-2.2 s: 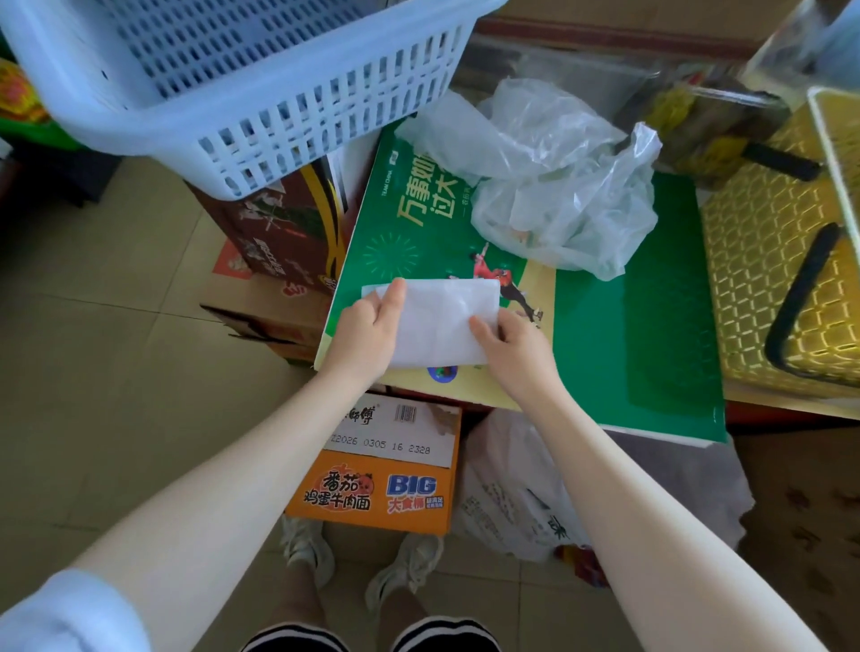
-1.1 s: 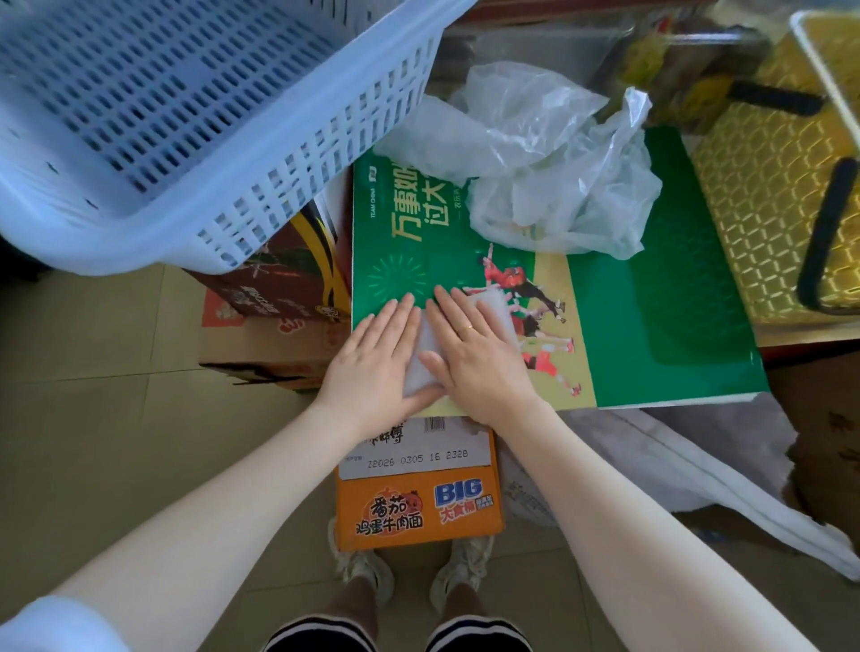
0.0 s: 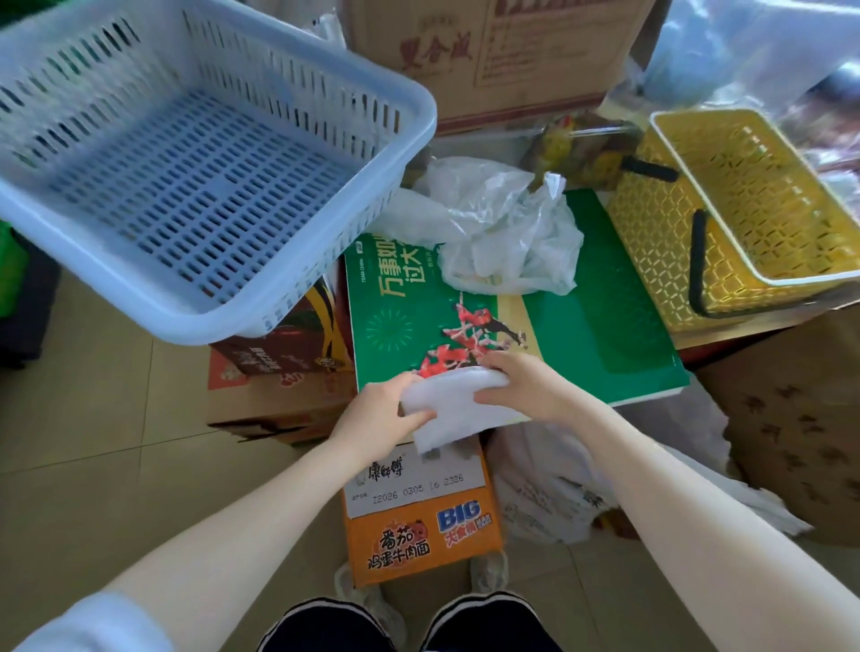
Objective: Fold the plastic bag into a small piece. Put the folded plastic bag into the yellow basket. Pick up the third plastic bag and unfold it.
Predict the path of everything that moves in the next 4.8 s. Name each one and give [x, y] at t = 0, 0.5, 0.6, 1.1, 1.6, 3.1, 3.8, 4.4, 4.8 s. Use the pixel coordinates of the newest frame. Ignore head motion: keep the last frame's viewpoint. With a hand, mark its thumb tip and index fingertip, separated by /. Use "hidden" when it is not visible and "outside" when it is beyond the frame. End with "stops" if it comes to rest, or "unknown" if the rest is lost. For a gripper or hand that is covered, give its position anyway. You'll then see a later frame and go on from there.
folded white plastic bag: [460, 405] [820, 166] [782, 190] [736, 262] [736, 262] hidden hidden hidden hidden
translucent plastic bag with handles: [515, 250] [515, 250] [515, 250] [518, 241] [580, 285] [434, 459] [461, 507] [421, 529] [414, 552]
left hand: [438, 408]/[429, 379] [580, 266]/[583, 265] [596, 252]/[596, 250] [568, 222]/[548, 175] [607, 230]/[604, 238] [390, 384]/[413, 394] [391, 422]/[383, 387] [459, 451]/[440, 417] [437, 431]/[419, 438]
right hand: [474, 393]/[488, 384] [827, 178]/[822, 185] [785, 198]/[781, 198] [732, 196]/[723, 195] [596, 261]/[618, 197] [525, 419]/[523, 396] [519, 407]/[536, 410] [461, 449]/[466, 449] [489, 388]/[461, 404]

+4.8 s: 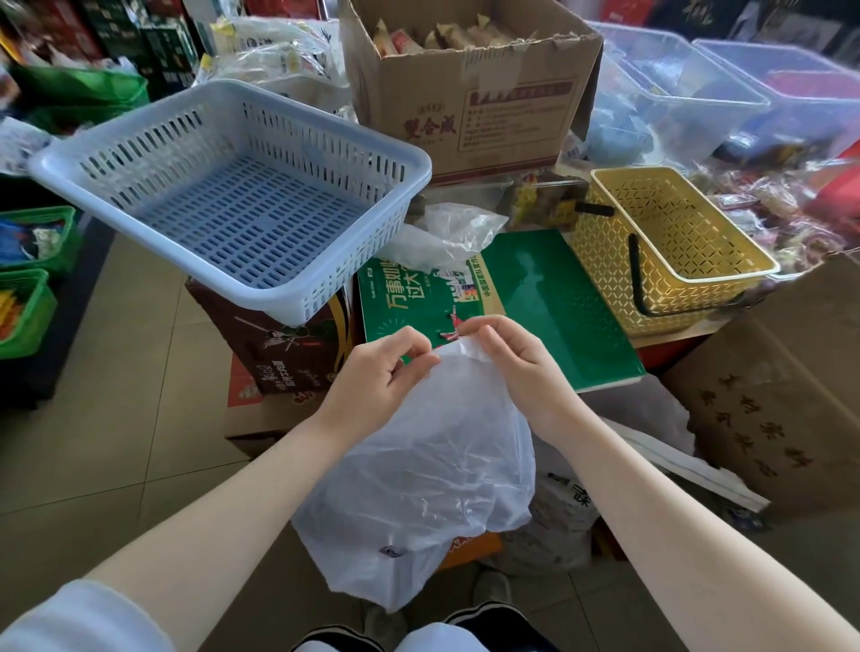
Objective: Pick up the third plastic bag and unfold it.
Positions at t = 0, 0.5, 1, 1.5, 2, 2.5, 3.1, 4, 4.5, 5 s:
translucent plastic bag with handles: [423, 470] [411, 480] [455, 464] [476, 456] [435, 472] [381, 516] [452, 421] [589, 387] [631, 397] [612, 405]
left hand: [440, 352]/[428, 361] [448, 371]/[450, 367] [435, 345]/[435, 355] [397, 345]/[403, 361] [418, 316]/[414, 329] [434, 354]/[420, 363] [354, 305]/[373, 316] [537, 283]/[550, 293] [577, 285]/[573, 300] [546, 270]/[547, 301]
right hand: [475, 327]/[456, 338] [475, 338]/[459, 344] [460, 366]/[451, 349] [499, 347]/[499, 361] [428, 327]/[450, 343] [455, 336]/[450, 347] [572, 394]/[570, 393] [593, 322]/[590, 309] [599, 308]/[631, 318] [622, 362]/[615, 379]

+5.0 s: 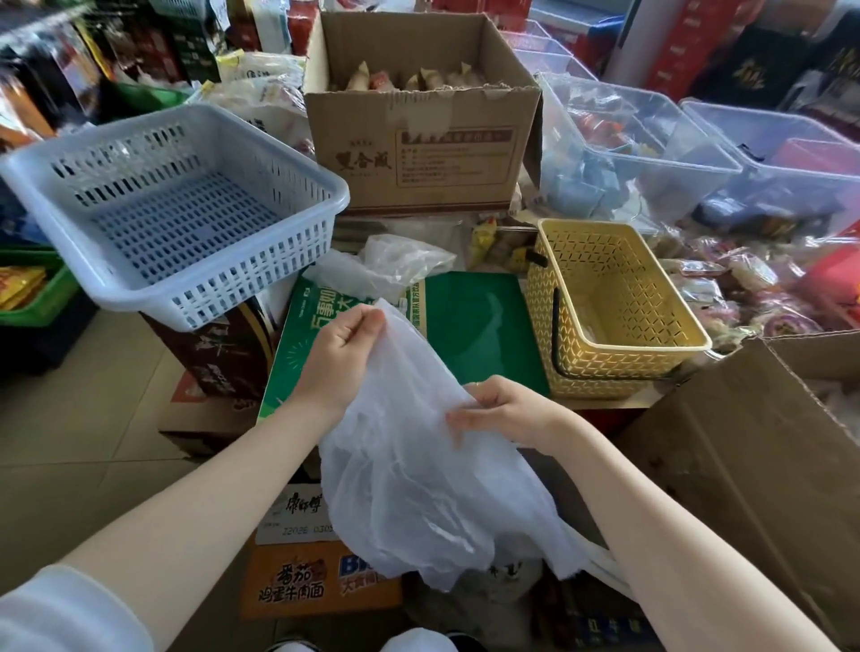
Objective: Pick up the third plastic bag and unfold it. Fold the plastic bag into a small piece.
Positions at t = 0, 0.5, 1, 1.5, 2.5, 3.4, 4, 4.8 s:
translucent plastic bag with handles: [423, 464] [453, 462] [419, 457] [429, 454] [440, 444] [402, 369] [371, 355] [403, 360]
left hand: [380, 309]/[384, 342] [456, 393]/[443, 366] [417, 418]/[376, 425] [454, 382]/[435, 408] [428, 387]/[426, 394] [353, 307]/[358, 314] [325, 386]/[324, 397] [318, 343]/[328, 353]
right hand: [442, 418]/[444, 436] [459, 409]/[476, 417] [542, 407]/[545, 418] [537, 382]/[544, 384] [552, 326]/[553, 328] [438, 375]/[452, 335] [390, 400]/[404, 375] [474, 415]/[477, 421]

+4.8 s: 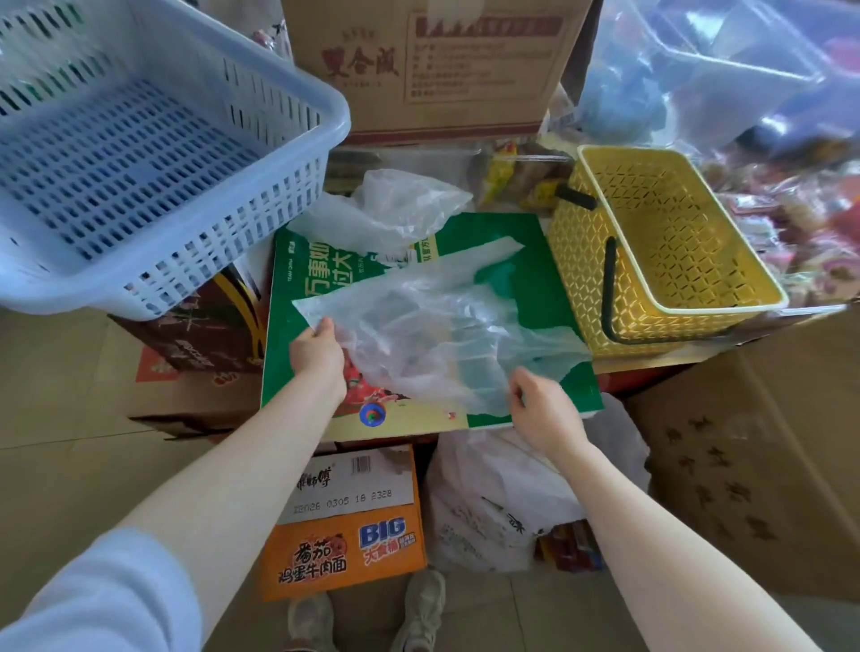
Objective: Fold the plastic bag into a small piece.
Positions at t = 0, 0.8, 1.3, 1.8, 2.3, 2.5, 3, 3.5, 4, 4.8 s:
translucent plastic bag with handles: [430, 333] [413, 317] [442, 351] [451, 362] [387, 358] [384, 351] [397, 347] [416, 342] [404, 348] [392, 338]
left hand: [322, 319]/[334, 328] [358, 357]/[368, 360] [351, 305]/[346, 327] [407, 407]/[406, 420] [248, 409]/[266, 402] [287, 404]/[251, 377] [319, 408]/[342, 368] [313, 419]/[328, 368] [283, 416]/[319, 359] [324, 411]/[358, 387]
right hand: [518, 394]/[524, 402] [456, 332]/[451, 337] [414, 432]/[403, 412] [444, 418]/[431, 375] [520, 394]/[505, 368] [521, 360]/[515, 359] [552, 371]/[531, 340] [481, 412]/[452, 379] [515, 409]/[483, 386] [476, 386]/[457, 383]

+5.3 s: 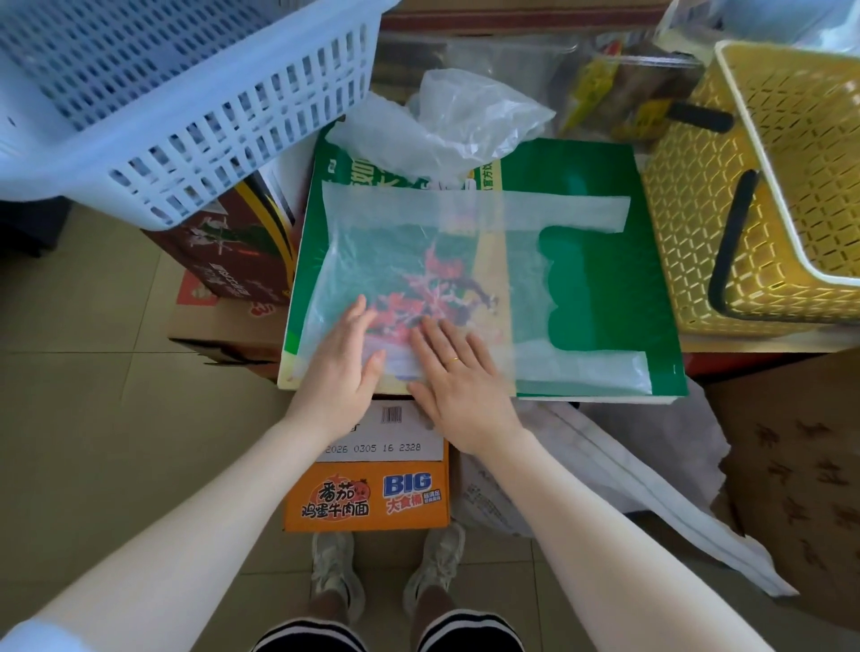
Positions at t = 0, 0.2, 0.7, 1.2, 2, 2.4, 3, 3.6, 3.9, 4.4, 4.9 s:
translucent plastic bag with handles: [437, 285] [434, 281] [435, 274] [435, 274] [426, 272] [443, 283] [441, 280] [455, 288] stops
left hand: [383, 347]/[378, 310] [397, 378]/[369, 309] [392, 356]/[386, 340] [387, 314]/[371, 330] [354, 339]/[361, 342] [417, 364]/[449, 333] [480, 379]/[473, 305] [437, 363]/[399, 290] [445, 373]/[393, 289] stops
right hand: [411, 378]/[421, 336] [446, 378]/[460, 340] [463, 324]/[479, 339] [421, 321]/[437, 324] [473, 323]/[472, 315] [530, 375]/[514, 371] [643, 359]/[637, 343] [604, 347]/[599, 342] [559, 337]/[560, 331] [553, 336]/[559, 322] [592, 337]/[582, 317]

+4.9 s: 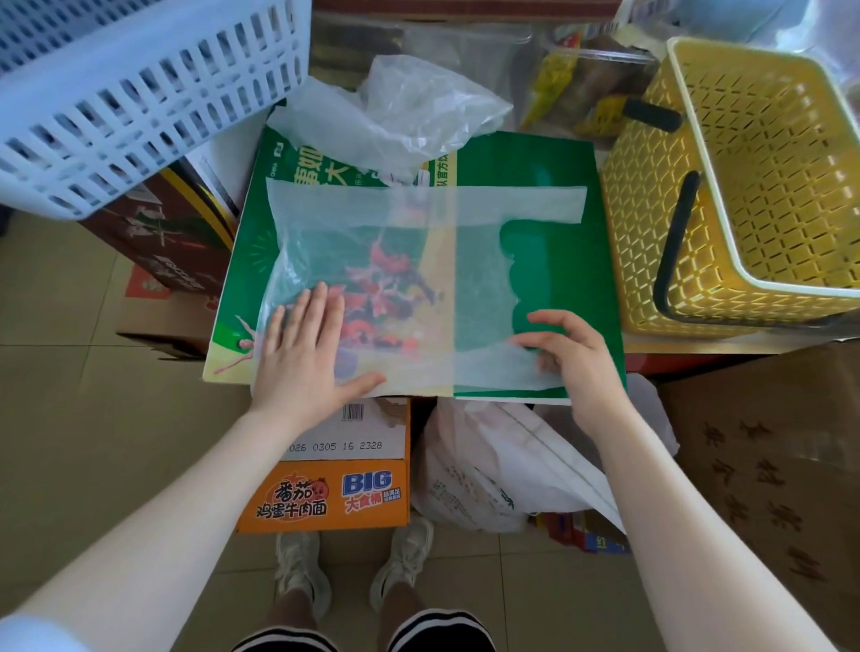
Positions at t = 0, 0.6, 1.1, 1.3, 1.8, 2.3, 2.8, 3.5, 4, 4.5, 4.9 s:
left hand: [385, 369]/[334, 287] [481, 357]/[478, 348] [489, 325]/[483, 329] [490, 390]/[484, 382] [365, 360]/[334, 299] [366, 365]/[320, 299] [375, 387]/[321, 295] [405, 344]/[392, 298] [494, 369]/[494, 312] stops
right hand: [539, 338]/[529, 317] [530, 335]/[533, 306] [532, 354]/[511, 333] [550, 306]/[513, 326] [522, 350]/[516, 323] [523, 343]/[524, 322] [537, 333]/[539, 297] [483, 400]/[498, 354] [583, 389]/[575, 363] [600, 359]/[609, 362] [585, 373]/[583, 364]

